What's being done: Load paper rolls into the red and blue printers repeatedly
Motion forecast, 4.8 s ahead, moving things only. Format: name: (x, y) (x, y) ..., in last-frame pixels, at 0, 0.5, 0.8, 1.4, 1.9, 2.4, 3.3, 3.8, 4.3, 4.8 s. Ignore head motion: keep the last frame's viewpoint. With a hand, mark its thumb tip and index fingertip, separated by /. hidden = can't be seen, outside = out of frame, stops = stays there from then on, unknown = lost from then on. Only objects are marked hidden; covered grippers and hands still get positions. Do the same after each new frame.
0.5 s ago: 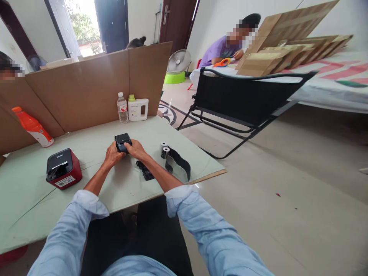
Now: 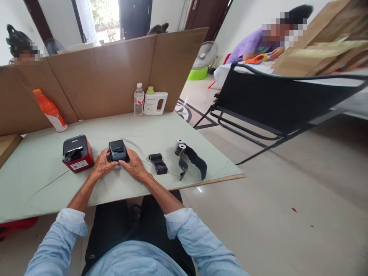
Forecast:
left hand: (118, 163)/(112, 147) (116, 163)/(111, 150) (117, 162)/(112, 149) (118, 156)/(117, 150) (117, 158)/(115, 149) (118, 164)/(112, 149) (110, 153)/(112, 147) stops

